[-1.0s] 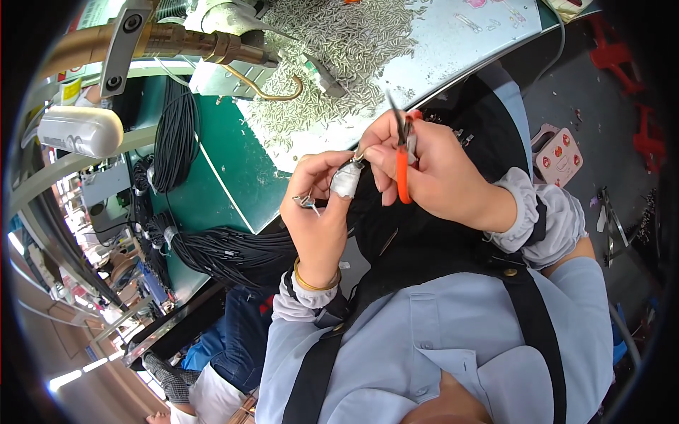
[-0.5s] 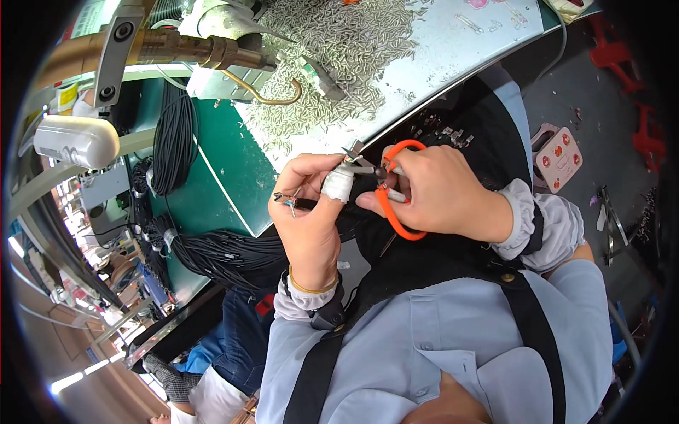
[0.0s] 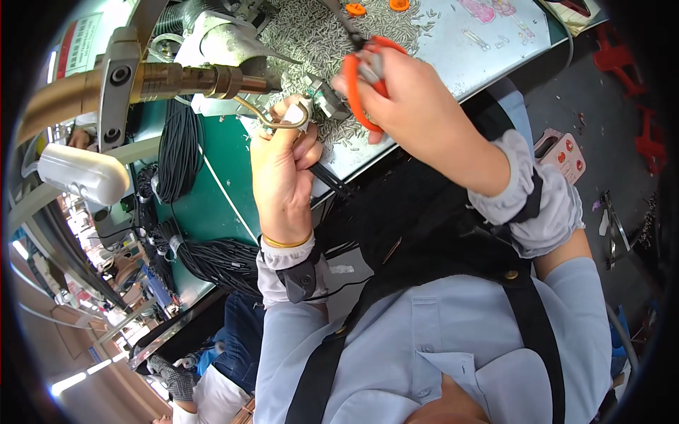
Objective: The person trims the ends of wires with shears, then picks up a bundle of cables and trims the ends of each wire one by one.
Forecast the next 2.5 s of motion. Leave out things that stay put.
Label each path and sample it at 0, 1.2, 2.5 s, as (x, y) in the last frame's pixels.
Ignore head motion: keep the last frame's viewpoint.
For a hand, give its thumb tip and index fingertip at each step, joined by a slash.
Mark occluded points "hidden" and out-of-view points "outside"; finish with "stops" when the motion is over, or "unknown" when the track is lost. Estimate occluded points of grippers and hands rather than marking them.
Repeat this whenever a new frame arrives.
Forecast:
orange-handled shears: (363, 55) (383, 157) (411, 178)
bunch of black cables with stripped ends: (299, 143) (326, 184) (348, 201)
left hand: (298, 109)/(295, 102) (338, 164)/(338, 136) (357, 195)/(343, 175)
right hand: (346, 86)/(366, 92) (373, 106)/(392, 100) (381, 175)/(379, 170)

